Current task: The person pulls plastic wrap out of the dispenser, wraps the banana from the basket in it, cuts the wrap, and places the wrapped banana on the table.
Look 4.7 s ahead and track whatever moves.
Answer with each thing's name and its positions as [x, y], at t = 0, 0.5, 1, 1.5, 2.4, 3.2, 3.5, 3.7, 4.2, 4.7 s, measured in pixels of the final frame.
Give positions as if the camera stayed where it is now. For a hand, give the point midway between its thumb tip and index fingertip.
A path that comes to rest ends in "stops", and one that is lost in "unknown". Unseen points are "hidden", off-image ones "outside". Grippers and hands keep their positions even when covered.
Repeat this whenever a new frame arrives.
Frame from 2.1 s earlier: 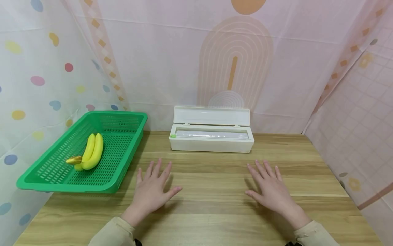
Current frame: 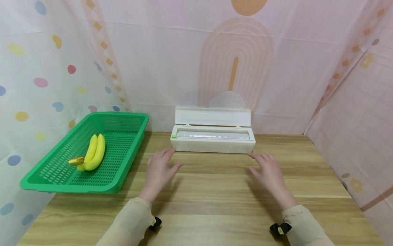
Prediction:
left hand: [171, 155] [169, 150] [169, 145] [170, 141] [175, 136] stops
right hand: [239, 160] [239, 156] [236, 152] [235, 146] [237, 135] [237, 135] [237, 135] stops

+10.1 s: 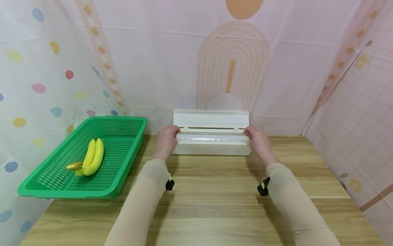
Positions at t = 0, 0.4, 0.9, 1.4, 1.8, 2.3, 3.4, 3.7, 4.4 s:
left hand: [169, 132] [169, 131] [168, 130] [167, 129] [167, 128] [166, 127] [165, 127] [165, 126] [164, 123]
right hand: [236, 134] [237, 133] [238, 132] [238, 130] [239, 129] [240, 129] [243, 127] [244, 126] [246, 123]

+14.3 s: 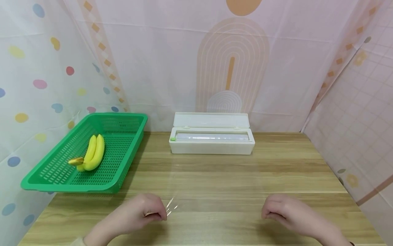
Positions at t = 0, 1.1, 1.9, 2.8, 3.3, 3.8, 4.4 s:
left hand: [155, 218] [160, 224] [163, 224] [163, 224] [163, 224] [163, 225] [159, 207]
right hand: [255, 216] [247, 222] [245, 223] [249, 214] [242, 193] stops

